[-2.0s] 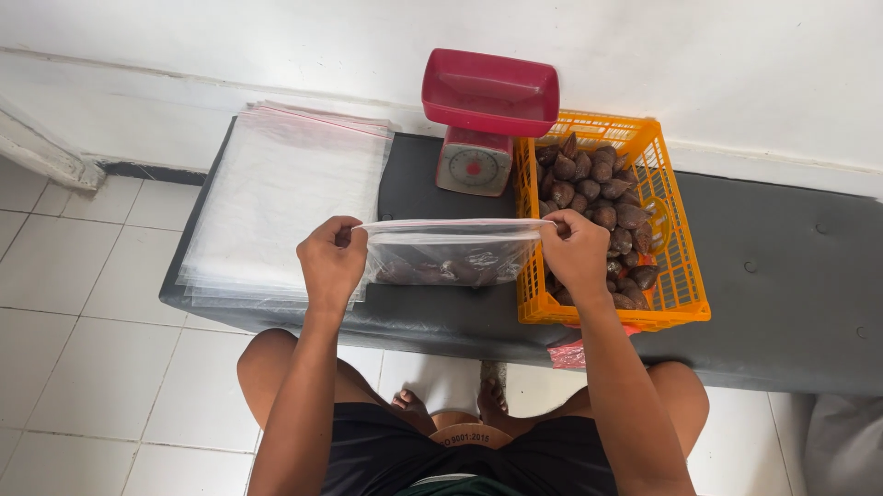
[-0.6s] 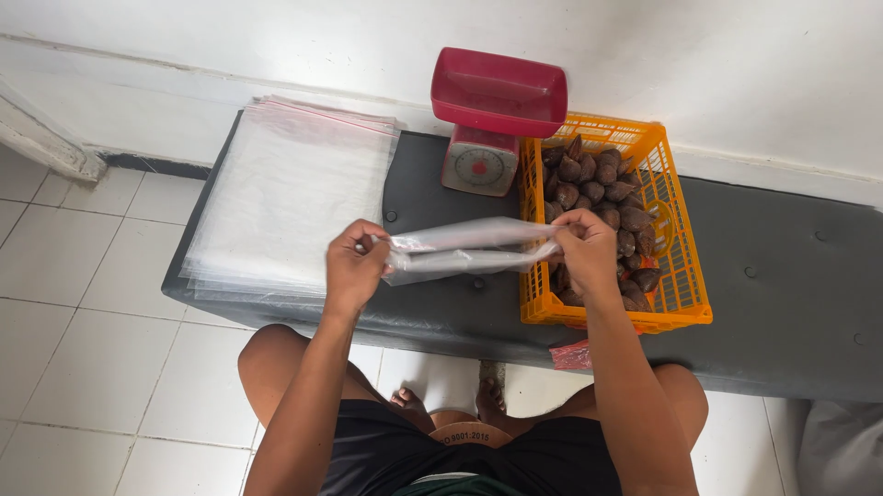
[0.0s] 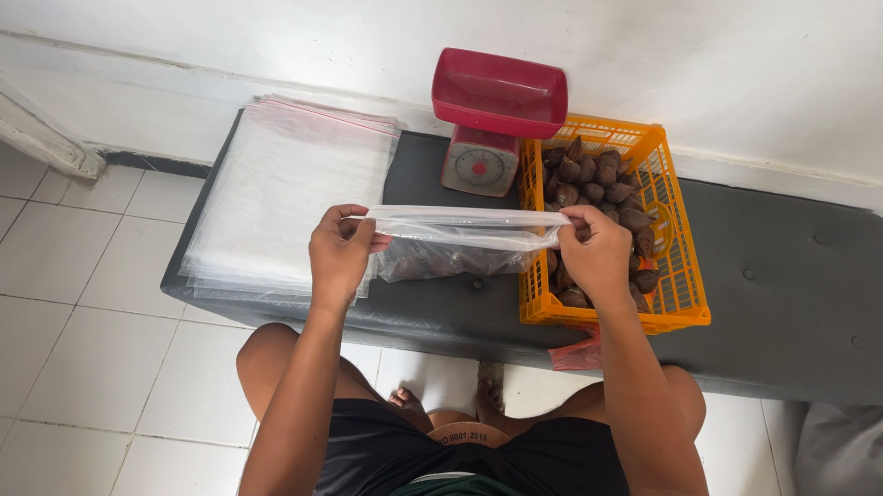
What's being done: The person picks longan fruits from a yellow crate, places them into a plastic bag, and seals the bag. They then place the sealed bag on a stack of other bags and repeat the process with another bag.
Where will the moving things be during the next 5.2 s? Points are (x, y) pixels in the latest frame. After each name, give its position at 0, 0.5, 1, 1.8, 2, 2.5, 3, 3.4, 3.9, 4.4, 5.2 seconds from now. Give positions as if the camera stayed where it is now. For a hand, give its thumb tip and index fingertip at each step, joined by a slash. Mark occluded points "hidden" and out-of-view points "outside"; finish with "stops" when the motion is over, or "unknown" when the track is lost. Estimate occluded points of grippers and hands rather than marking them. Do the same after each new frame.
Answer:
clear zip bag with brown fruits: (462, 244) (464, 246) (469, 243) (468, 257) (458, 262) (392, 207) (354, 183) (364, 207) (370, 211) (371, 221) (371, 234)
left hand: (369, 225)/(367, 213) (353, 221)/(369, 224) (397, 243)/(396, 229) (344, 232)/(358, 232) (317, 228)/(350, 227) (278, 171)/(277, 161) (269, 206)/(266, 194) (290, 256)/(295, 244) (314, 250)/(306, 242) (304, 289)/(296, 281) (341, 306)/(337, 292)
right hand: (570, 228)/(562, 215) (587, 221)/(564, 220) (548, 235)/(553, 223) (612, 222)/(591, 221) (620, 215)/(594, 213) (513, 145)/(504, 131) (448, 180)/(445, 162) (457, 229)/(451, 215) (448, 228)/(452, 218) (474, 242)/(467, 232) (446, 285)/(444, 269)

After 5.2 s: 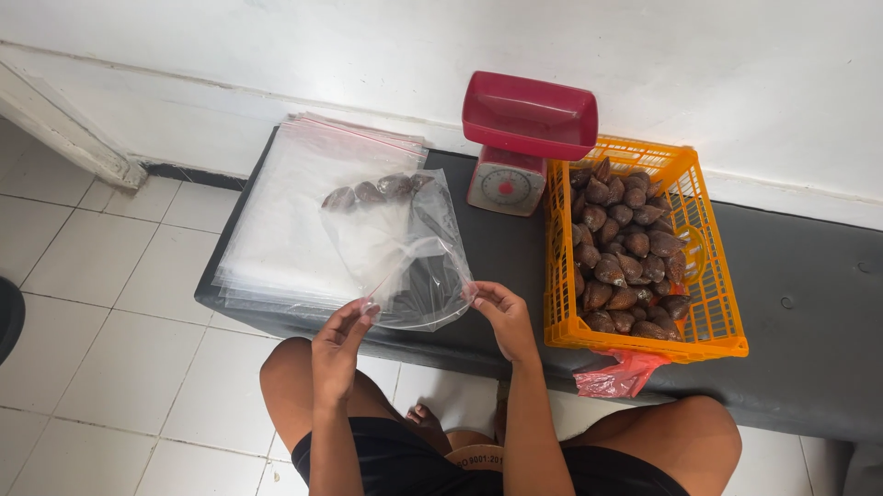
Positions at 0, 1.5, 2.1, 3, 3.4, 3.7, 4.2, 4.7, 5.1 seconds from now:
clear zip bag with brown fruits: (399, 248) (409, 252) (407, 256) (411, 263) (408, 256) (403, 201) (405, 254) (365, 202) (370, 241)
left hand: (367, 318)/(364, 304) (354, 332)/(351, 321) (352, 340)/(349, 322) (362, 343)/(352, 317) (359, 340)/(332, 309) (300, 206)/(301, 191) (272, 145)/(274, 134) (295, 274)/(309, 269) (318, 316)/(316, 304)
right hand: (472, 300)/(469, 284) (504, 291)/(504, 284) (503, 311)/(500, 273) (504, 304)/(506, 273) (503, 289)/(508, 266) (523, 162)/(537, 133) (522, 114)/(526, 102) (487, 212)/(481, 203) (461, 274)/(470, 254)

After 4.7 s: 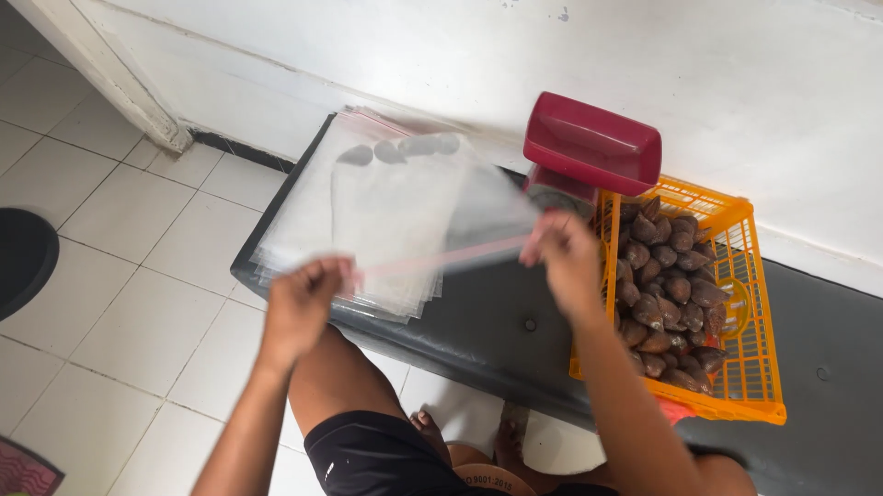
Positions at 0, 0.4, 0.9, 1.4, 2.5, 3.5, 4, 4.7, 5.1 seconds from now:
clear zip bag with brown fruits: (421, 207) (410, 244) stops
left hand: (343, 268)/(356, 265) (349, 311)/(348, 297) (411, 221)/(399, 197) (411, 230)/(400, 202) (414, 230)/(404, 200) (415, 230)/(404, 198) (411, 221)/(398, 198) (427, 284)/(410, 256) (427, 286)/(410, 257)
right hand: (538, 236)/(533, 226) (495, 291)/(506, 273) (413, 222)/(417, 194) (415, 229)/(424, 202) (418, 229)/(424, 199) (421, 230)/(430, 194) (419, 224)/(418, 199) (432, 283)/(441, 252) (476, 285)/(486, 263)

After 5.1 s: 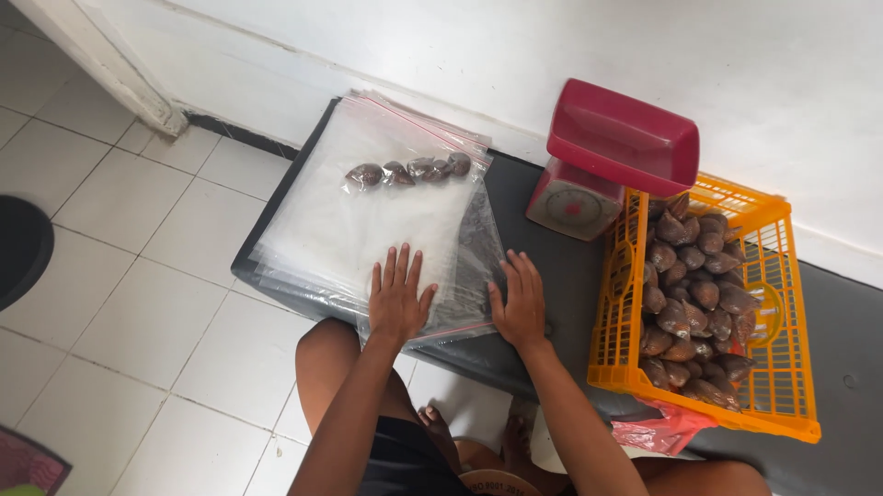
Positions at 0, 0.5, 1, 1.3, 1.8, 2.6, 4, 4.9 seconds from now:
left hand: (438, 285)/(420, 254) (463, 348)/(451, 314) (435, 343)/(433, 333) (421, 336)/(428, 328) (366, 329)/(371, 330) (414, 321)/(421, 310) (368, 323)/(369, 310) (395, 323)/(404, 313)
right hand: (489, 285)/(499, 262) (494, 338)/(479, 324) (485, 334)/(484, 333) (486, 329)/(487, 327) (507, 309)/(504, 306) (492, 323)/(483, 318) (482, 299)/(489, 299) (481, 303)/(477, 303)

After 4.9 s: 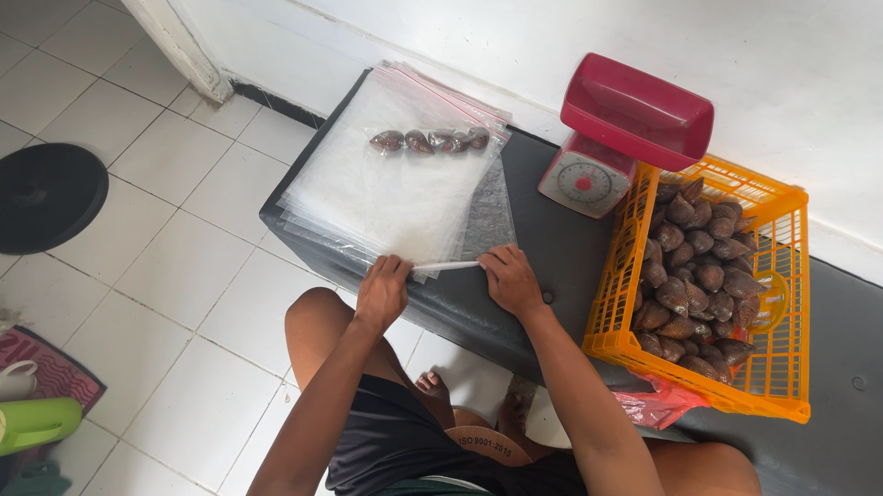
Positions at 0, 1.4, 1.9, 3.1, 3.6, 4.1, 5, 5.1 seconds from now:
clear zip bag with brown fruits: (439, 200) (437, 190) (437, 184) (437, 186) (437, 184) stops
left hand: (401, 276)/(410, 268) (383, 254)/(386, 248) (386, 250)/(386, 248) (400, 239)/(399, 239) (394, 245)/(398, 239) (393, 232)/(396, 231) (385, 225)/(392, 221) (383, 221)/(390, 217)
right hand: (483, 262)/(480, 261) (500, 243)/(494, 242) (504, 233)/(499, 231) (503, 233)/(503, 232) (508, 233)/(501, 231) (507, 234)/(504, 231) (509, 225)/(507, 223) (510, 221)/(508, 220)

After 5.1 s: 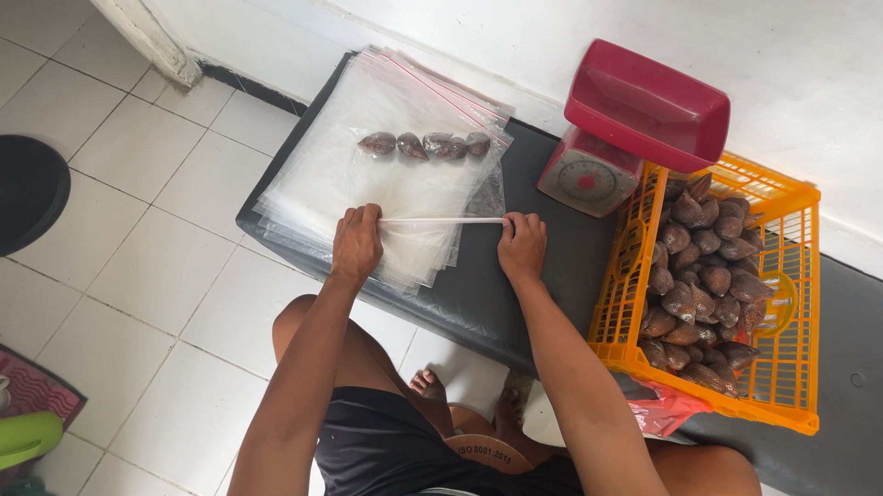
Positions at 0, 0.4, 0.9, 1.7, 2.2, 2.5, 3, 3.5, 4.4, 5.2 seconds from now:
clear zip bag with brown fruits: (428, 176) (426, 175) (425, 173) (431, 175) (432, 174) (432, 176) (438, 181) (437, 183) (437, 184) (438, 193)
left hand: (372, 225)/(379, 220) (378, 228)/(381, 222) (374, 215)/(376, 212) (368, 214)/(374, 206) (371, 218)/(376, 203) (372, 217)/(376, 202) (368, 216)/(374, 204) (367, 214)/(370, 211) (367, 216)/(369, 209) (365, 216)/(367, 202)
right hand: (507, 221)/(505, 220) (504, 223)/(505, 217) (502, 212)/(508, 210) (504, 211)/(510, 216) (471, 219)/(463, 210) (472, 214)/(460, 210) (486, 217)/(471, 214) stops

